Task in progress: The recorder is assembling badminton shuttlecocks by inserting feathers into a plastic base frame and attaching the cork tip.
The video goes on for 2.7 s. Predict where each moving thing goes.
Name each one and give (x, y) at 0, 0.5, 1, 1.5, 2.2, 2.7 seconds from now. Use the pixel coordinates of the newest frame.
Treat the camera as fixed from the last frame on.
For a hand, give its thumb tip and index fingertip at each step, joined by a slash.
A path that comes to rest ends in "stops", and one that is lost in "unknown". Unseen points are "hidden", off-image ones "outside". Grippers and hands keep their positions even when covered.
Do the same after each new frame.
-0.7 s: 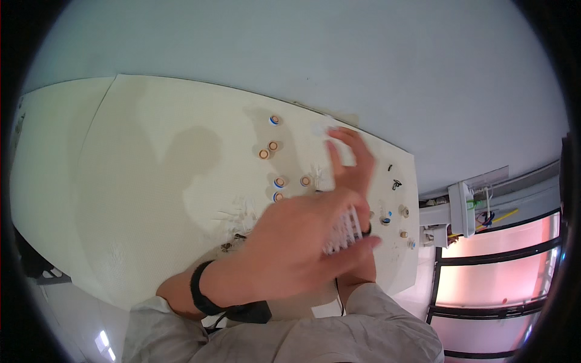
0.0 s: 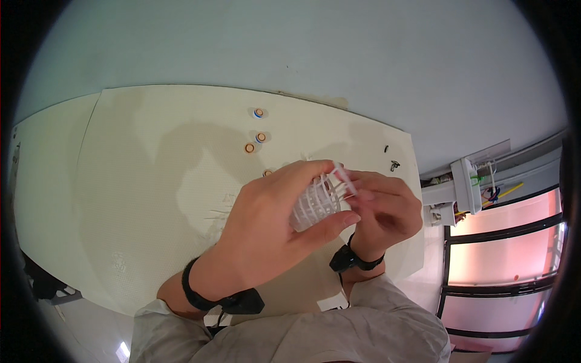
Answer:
stack of white plastic shuttlecock frames: (316, 203) (353, 249) (371, 294) (361, 279) (376, 290) (384, 289)
cork tip with blue band: (267, 191) (267, 191) (267, 191) (267, 191) (254, 176) (242, 183)
left hand: (345, 219)/(331, 168) (361, 267)/(358, 232) (368, 311)/(364, 281) (365, 291)/(371, 260) (369, 300)/(371, 272) (371, 301)/(368, 273)
right hand: (348, 190)/(355, 188) (404, 186)/(395, 186) (277, 182)/(268, 170) (273, 185)/(265, 178) (270, 183)/(261, 172) (269, 181)/(258, 170)

